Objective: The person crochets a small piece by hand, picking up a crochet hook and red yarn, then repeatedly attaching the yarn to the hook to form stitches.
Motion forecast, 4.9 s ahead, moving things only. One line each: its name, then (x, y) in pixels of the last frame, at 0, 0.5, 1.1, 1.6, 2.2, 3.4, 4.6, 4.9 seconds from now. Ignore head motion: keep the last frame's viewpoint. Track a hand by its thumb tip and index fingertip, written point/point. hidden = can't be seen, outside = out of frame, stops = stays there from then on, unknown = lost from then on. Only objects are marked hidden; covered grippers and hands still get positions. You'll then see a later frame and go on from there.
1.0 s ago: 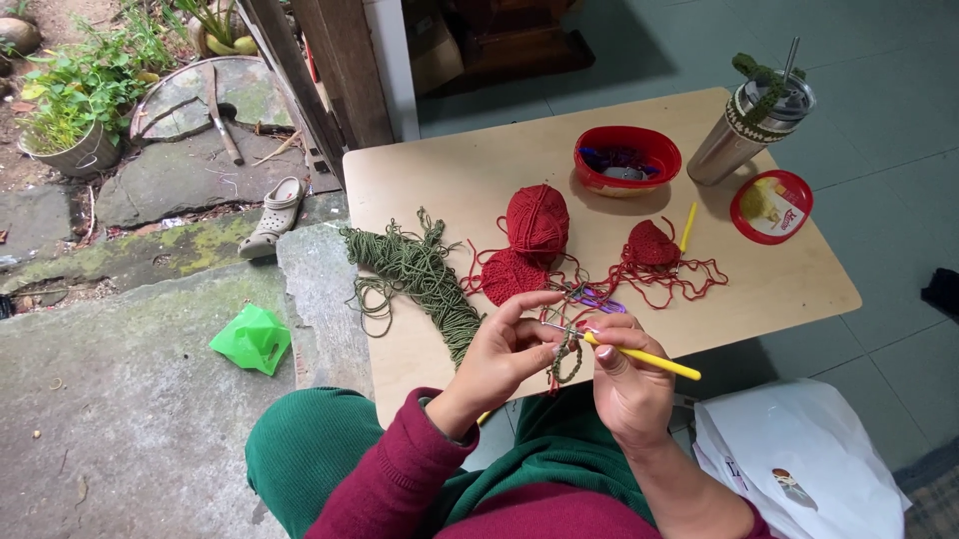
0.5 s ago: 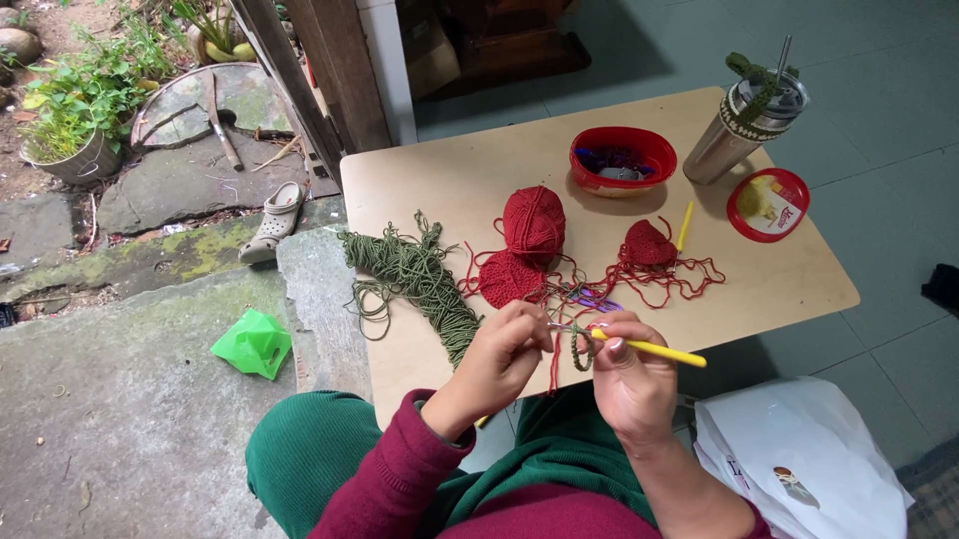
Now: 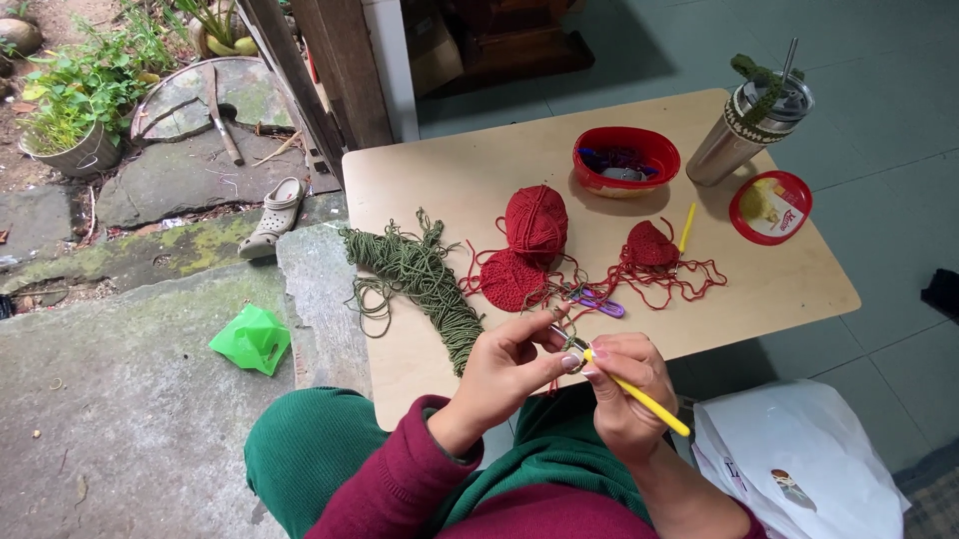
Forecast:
yellow-handled crochet hook: (626, 386) (620, 402) (647, 393) (650, 385) (656, 362) (638, 356) (631, 347) (636, 346)
left hand: (573, 363)/(569, 320) (575, 351)/(569, 309) (561, 350)/(569, 315) (563, 348)/(571, 317) (567, 345)/(575, 316) (577, 353)/(577, 308) (566, 352)/(570, 297) (565, 345)/(568, 299)
right hand: (593, 367)/(596, 357) (594, 375)/(607, 371) (615, 381)/(628, 376) (617, 372)/(630, 368) (630, 351)/(640, 350) (613, 349)/(620, 341) (621, 343)/(610, 331) (624, 341)/(611, 331)

